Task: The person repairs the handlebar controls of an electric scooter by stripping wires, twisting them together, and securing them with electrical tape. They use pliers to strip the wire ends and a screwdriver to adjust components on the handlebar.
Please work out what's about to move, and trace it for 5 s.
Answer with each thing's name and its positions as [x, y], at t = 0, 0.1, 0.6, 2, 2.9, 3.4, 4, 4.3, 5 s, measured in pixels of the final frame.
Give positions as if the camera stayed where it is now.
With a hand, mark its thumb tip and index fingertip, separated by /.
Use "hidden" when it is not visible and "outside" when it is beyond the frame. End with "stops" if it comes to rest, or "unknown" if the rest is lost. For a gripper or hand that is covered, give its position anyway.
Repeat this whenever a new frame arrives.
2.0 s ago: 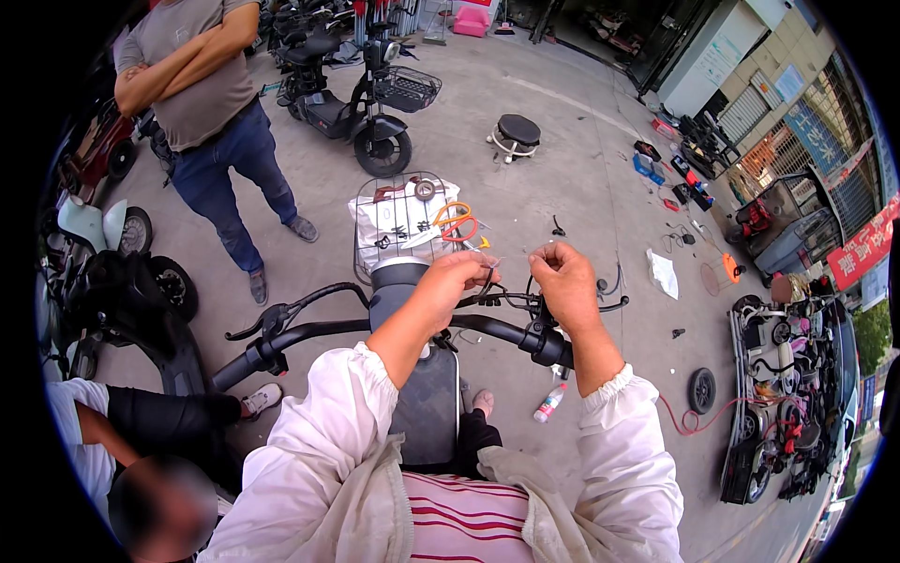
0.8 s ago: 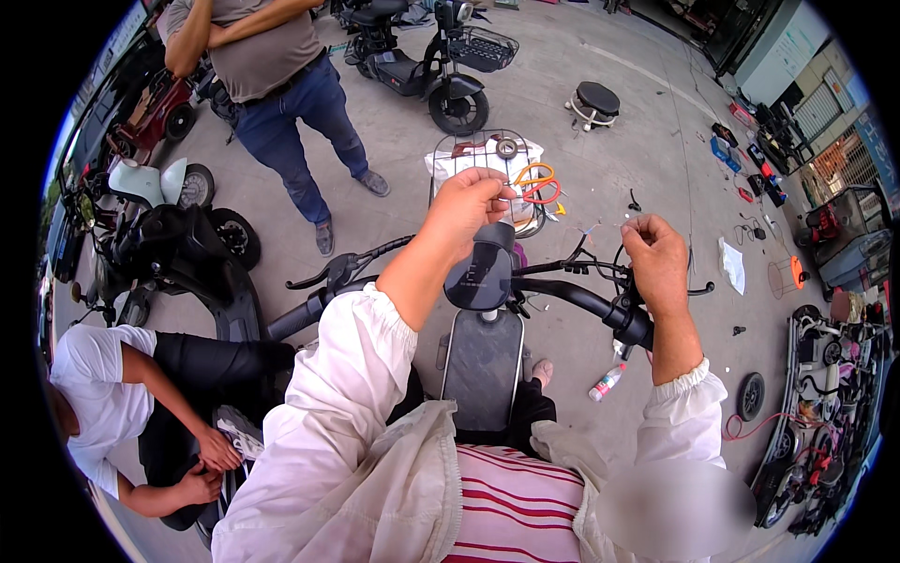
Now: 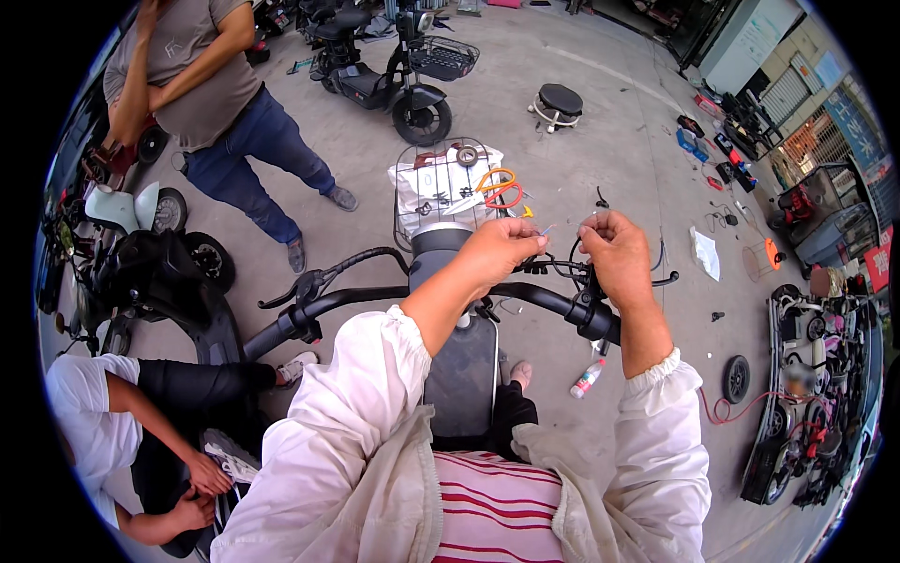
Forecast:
left hand: [546, 240]/[546, 240] [547, 239]/[546, 240] [540, 240]/[539, 234] [548, 240]/[544, 240] [534, 231]/[540, 236] [524, 222]/[531, 232] [540, 235]/[537, 231] [531, 231]/[531, 233] [524, 241]/[528, 234]
right hand: [582, 230]/[584, 230] [582, 230]/[584, 231] [583, 229]/[583, 232] [560, 233]/[558, 218] [571, 198]/[575, 189] [553, 227]/[554, 218] [551, 240]/[552, 230] [620, 210]/[625, 199] [585, 230]/[587, 234]

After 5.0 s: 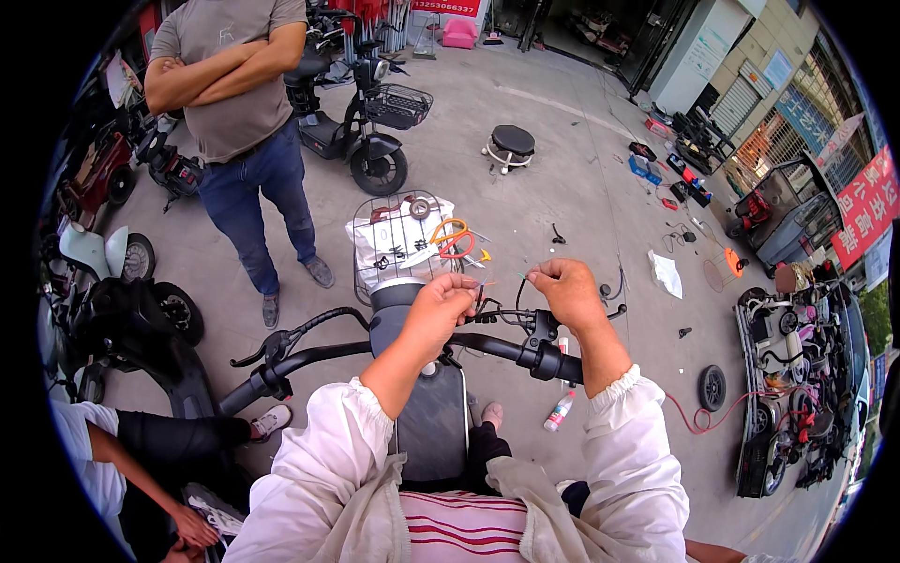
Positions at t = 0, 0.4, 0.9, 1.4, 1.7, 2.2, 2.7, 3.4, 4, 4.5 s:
black throttle cable: [522, 289] [522, 292] [532, 296] [526, 293] [522, 296] [525, 294] [537, 294] [543, 299] [537, 297] [545, 300]
left hand: [474, 293]/[477, 285] [502, 271]/[501, 253] [520, 257]/[512, 252] [422, 241]/[423, 238] [392, 369]/[397, 333] [468, 296]/[456, 263] [522, 267]/[509, 266] [522, 263]/[511, 258] [517, 262]/[525, 251] [519, 258]/[517, 253]

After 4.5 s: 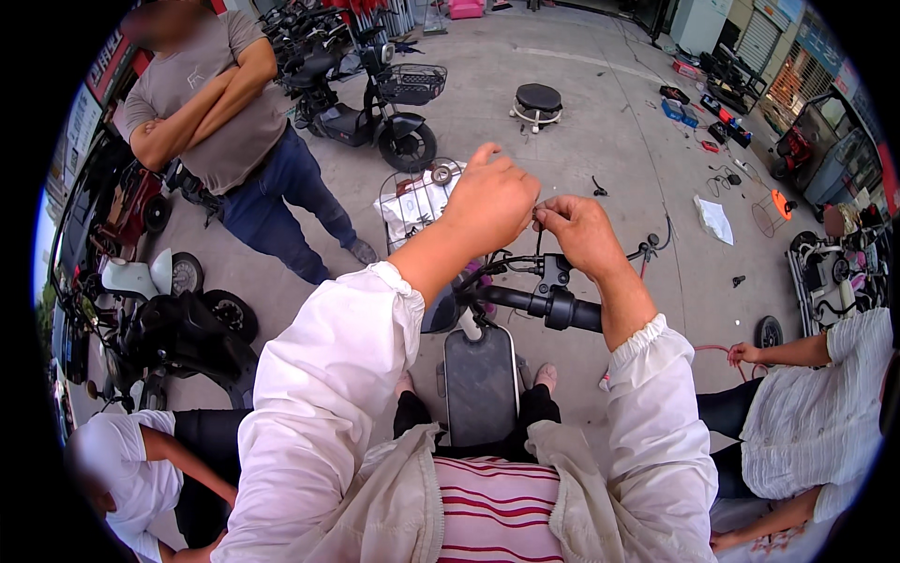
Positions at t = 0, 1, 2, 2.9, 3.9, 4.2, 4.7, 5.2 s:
black throttle grip with cut wire: hidden hidden [631, 326] [631, 326] [645, 283] [658, 239] [659, 247] [593, 307]
electric scooter with black handlebar and wire basket: [440, 308] [447, 304] [498, 267] [428, 305] stops
left hand: [525, 203]/[522, 199] [549, 296]/[546, 282] [587, 276]/[579, 282] [574, 321]/[562, 320] [657, 232]/[651, 237] [694, 180]/[690, 181] [723, 210]/[715, 195] [656, 277]/[634, 283]
right hand: [539, 212]/[538, 221] [663, 176]/[656, 159] [863, 416]/[854, 402] [671, 338]/[671, 343] [653, 262]/[654, 248] [688, 222]/[682, 200] [711, 238]/[706, 208] [679, 266]/[650, 253]

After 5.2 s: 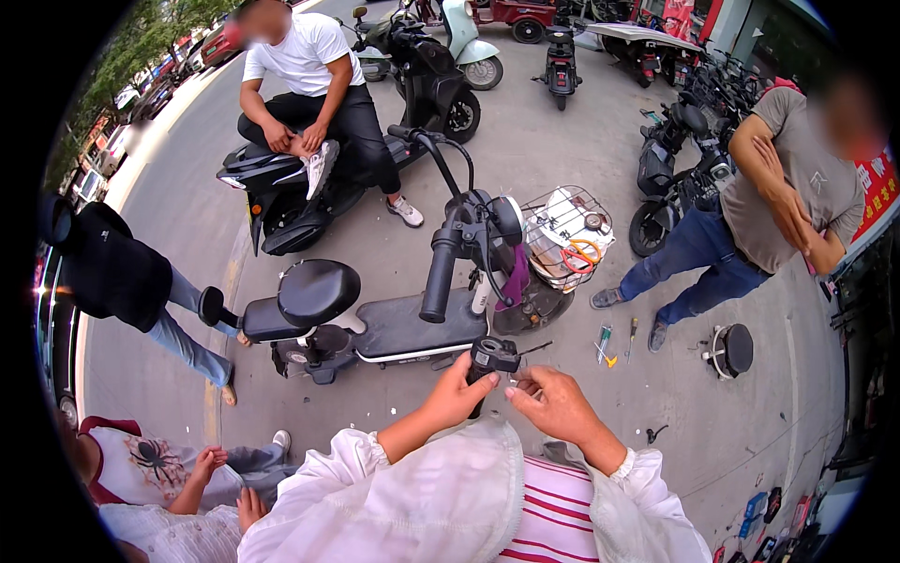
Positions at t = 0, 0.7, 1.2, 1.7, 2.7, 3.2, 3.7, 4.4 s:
black throttle grip with cut wire: [489, 363] [436, 377] [557, 294] [582, 258] [567, 262] [568, 251] [580, 237] [578, 228]
roll of black electrical tape: [593, 221] [593, 221] [593, 221] [593, 221] [593, 221] [595, 222] [622, 214] [604, 224]
left hand: [497, 374]/[493, 357] [453, 381]/[428, 353] [567, 271]/[568, 277] [594, 256]/[590, 245] [568, 247]/[569, 248] [571, 244]/[569, 247] [588, 240]/[572, 242] [587, 246]/[567, 241]
right hand: [508, 396]/[522, 366] [485, 329]/[475, 329] [570, 299]/[570, 286] [583, 274]/[583, 259] [607, 247]/[606, 222] [593, 235]/[595, 214] [620, 226]/[622, 210] [597, 235]/[605, 222]

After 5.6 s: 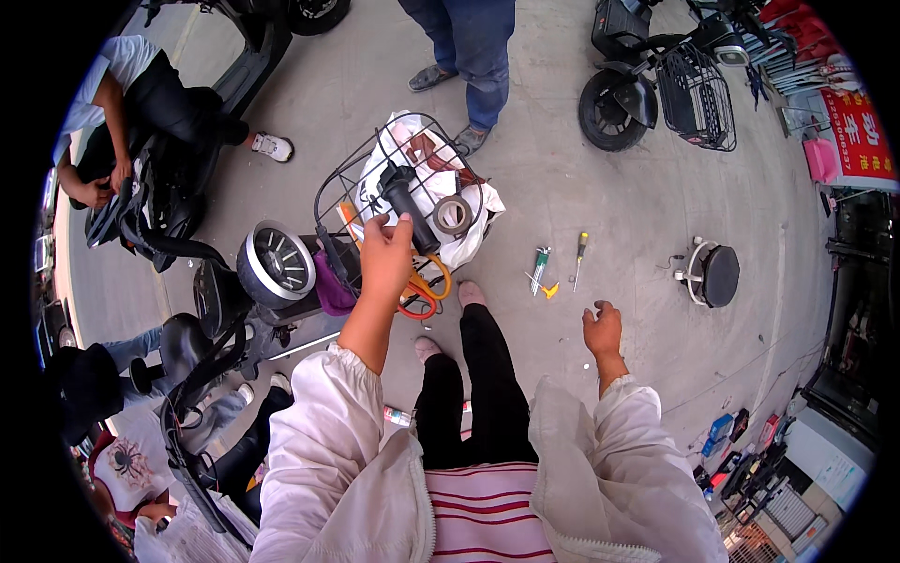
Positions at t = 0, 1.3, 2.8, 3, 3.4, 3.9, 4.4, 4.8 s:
small metal hex key: hidden hidden [186, 434] [186, 427] [218, 458] [202, 443] [214, 485] [217, 482]
electric scooter with black handlebar and wire basket: [222, 296] [222, 296] [220, 291] [208, 308] [193, 319] [189, 317] [189, 317] [197, 308]
left hand: [405, 218]/[385, 218] [431, 351]/[427, 339] [182, 438]/[186, 431] [184, 431]/[188, 426] [198, 434]/[205, 429] [199, 447]/[207, 447] [188, 446]/[200, 453] [196, 449]/[205, 452]
right hand: [585, 312]/[595, 305] [485, 279]/[490, 276] [236, 443]/[225, 434] [222, 486]/[225, 432] [199, 481]/[207, 448] [192, 481]/[210, 454] [196, 482]/[215, 463] [210, 479]/[222, 454]

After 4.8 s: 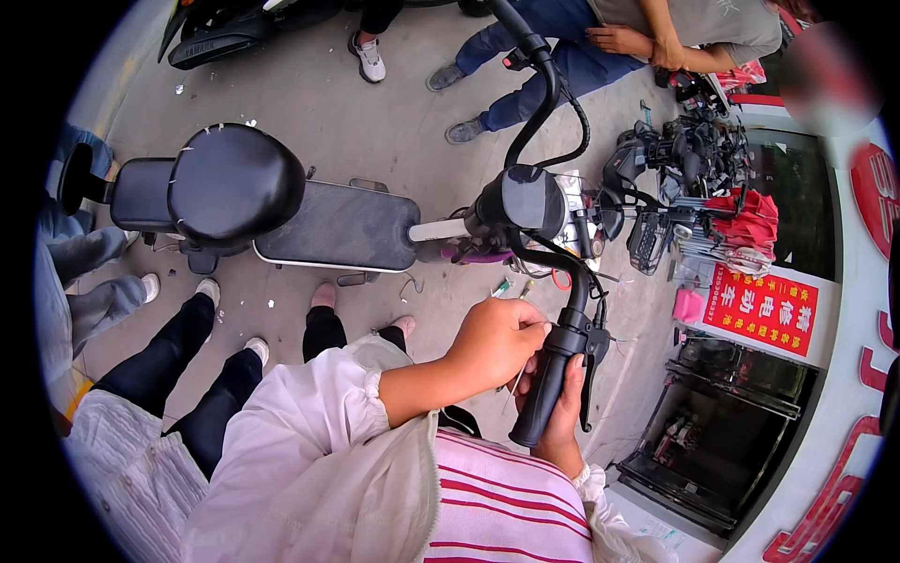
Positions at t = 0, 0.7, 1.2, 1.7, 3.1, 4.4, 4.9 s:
small metal hex key: [517, 380] [511, 369] [512, 337] [514, 316] [493, 308] [509, 307] [510, 312]
electric scooter with black handlebar and wire basket: [527, 200] [523, 201] [519, 199] [518, 197] [512, 195] [499, 180] [501, 173]
left hand: [543, 330]/[545, 335] [521, 363]/[523, 347] [498, 380]/[496, 369] [506, 329]/[504, 323] [490, 316]/[487, 332] [513, 314]/[494, 311] [513, 316]/[519, 308]
right hand: [579, 356]/[540, 341] [573, 351]/[535, 348] [565, 353]/[536, 345] [567, 351]/[537, 343] [560, 347]/[535, 343] [501, 355]/[480, 351] [516, 367]/[500, 343]

